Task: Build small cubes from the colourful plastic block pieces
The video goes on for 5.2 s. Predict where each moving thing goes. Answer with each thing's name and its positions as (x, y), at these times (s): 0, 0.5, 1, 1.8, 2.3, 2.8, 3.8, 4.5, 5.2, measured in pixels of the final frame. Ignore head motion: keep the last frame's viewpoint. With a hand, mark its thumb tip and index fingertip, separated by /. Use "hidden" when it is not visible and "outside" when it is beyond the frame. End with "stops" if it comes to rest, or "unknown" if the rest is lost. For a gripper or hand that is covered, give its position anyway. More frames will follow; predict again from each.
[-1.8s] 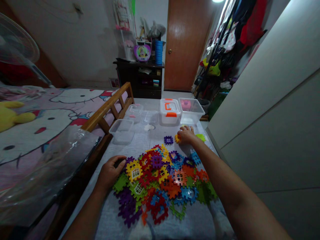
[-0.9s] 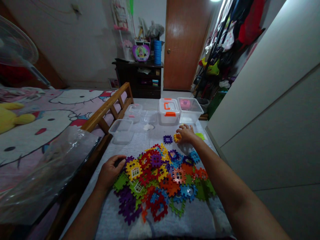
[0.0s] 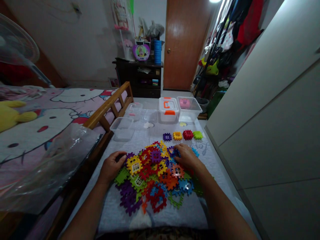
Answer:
dark blue piece with round hole: (171, 151) (172, 150) (178, 145) (179, 150) (179, 150) (179, 150) (179, 148) (167, 136) (167, 136)
dark blue cut-out piece: hidden hidden hidden (190, 157) (188, 148) (180, 148) (180, 146) (167, 135) (167, 135)
right hand: (177, 157)/(174, 150) (175, 157)/(173, 152) (182, 143)/(179, 146) (189, 162)/(188, 156) (188, 152)/(189, 152) (179, 153)/(181, 149) (177, 149)/(184, 147) (168, 140)/(167, 132) (167, 140)/(166, 132)

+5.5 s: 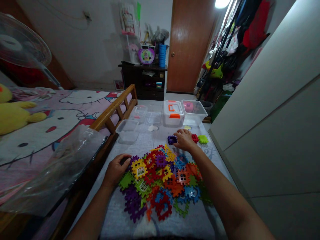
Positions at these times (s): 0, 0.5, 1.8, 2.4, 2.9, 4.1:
solid orange square piece: (191, 169) (191, 169) (190, 163) (191, 156) stops
right hand: (174, 144)/(173, 136) (205, 159)/(204, 154) (193, 164)/(190, 166) (193, 158)/(189, 155) (192, 154)/(191, 151) (190, 183)/(185, 170)

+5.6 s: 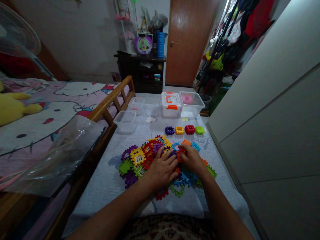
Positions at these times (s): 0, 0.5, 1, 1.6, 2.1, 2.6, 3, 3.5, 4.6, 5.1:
solid orange square piece: (186, 143) (186, 143) (186, 143) (186, 143) (185, 143) (165, 130) (159, 130) stops
orange window piece: (181, 155) (183, 158) (184, 160) (187, 143) (185, 142) (165, 129) (159, 129) stops
left hand: (180, 175)/(182, 163) (177, 171)/(178, 162) (132, 141)/(132, 140) (132, 145)/(132, 144) stops
right hand: (182, 153)/(177, 148) (184, 157)/(181, 157) (185, 167)/(179, 155) (184, 146)/(187, 140) (185, 148)/(187, 142) (165, 134)/(165, 127) (159, 134)/(159, 128) (162, 130)/(162, 124) (170, 136)/(167, 127) (169, 135)/(167, 128)

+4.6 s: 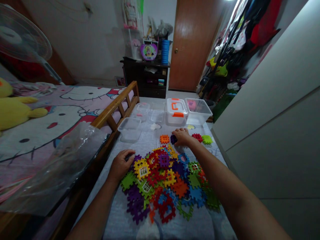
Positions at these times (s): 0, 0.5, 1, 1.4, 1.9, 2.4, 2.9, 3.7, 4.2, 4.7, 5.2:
yellow cut-out piece: hidden hidden hidden hidden (173, 154) (155, 150) (157, 149) (159, 153) (158, 151) (159, 149) (176, 158)
right hand: (175, 145)/(172, 135) (174, 144)/(172, 136) (165, 140)/(163, 133) (163, 145)/(163, 138) (161, 142)/(161, 135) (155, 154)/(158, 156) (157, 154)/(161, 154) (164, 155)/(163, 156) (163, 156)/(161, 158) (165, 152)/(162, 154) (182, 165)/(179, 166)

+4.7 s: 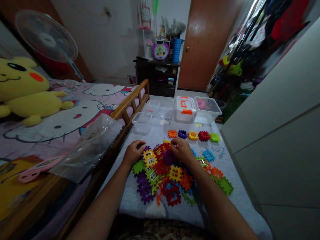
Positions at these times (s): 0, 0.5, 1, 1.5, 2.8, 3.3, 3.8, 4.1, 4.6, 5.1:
yellow window piece: (175, 173) (175, 173) (175, 173) (175, 173) (193, 150) (191, 152) (191, 152) (193, 136) stops
yellow cut-out piece: (167, 142) (183, 151) (183, 154) (191, 151) (191, 154) (191, 154) (190, 153) (193, 137) stops
right hand: (173, 144)/(171, 147) (189, 157)/(186, 158) (184, 163)/(182, 148) (191, 155)/(192, 148) (193, 156)/(193, 146) (191, 157)/(190, 150) (191, 157)/(190, 152) (194, 142)/(195, 134) (192, 139)/(191, 131) (193, 139)/(192, 127)

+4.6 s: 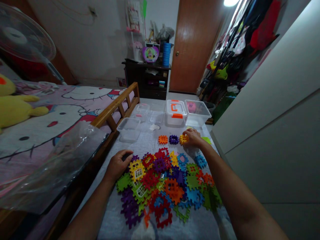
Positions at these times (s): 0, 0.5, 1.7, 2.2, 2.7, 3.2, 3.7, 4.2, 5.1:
purple window piece: (159, 165) (159, 165) (181, 154) (182, 159) stops
solid dark blue square piece: (178, 176) (178, 176) (178, 176) (178, 176) (179, 175) (181, 168) stops
right hand: (184, 144)/(182, 136) (185, 144)/(183, 132) (182, 160)/(180, 148) (185, 168)/(181, 158) (181, 182)/(174, 168) (183, 166)/(180, 166) (186, 166)/(184, 161) (184, 178)/(182, 162) (186, 175)/(179, 161)

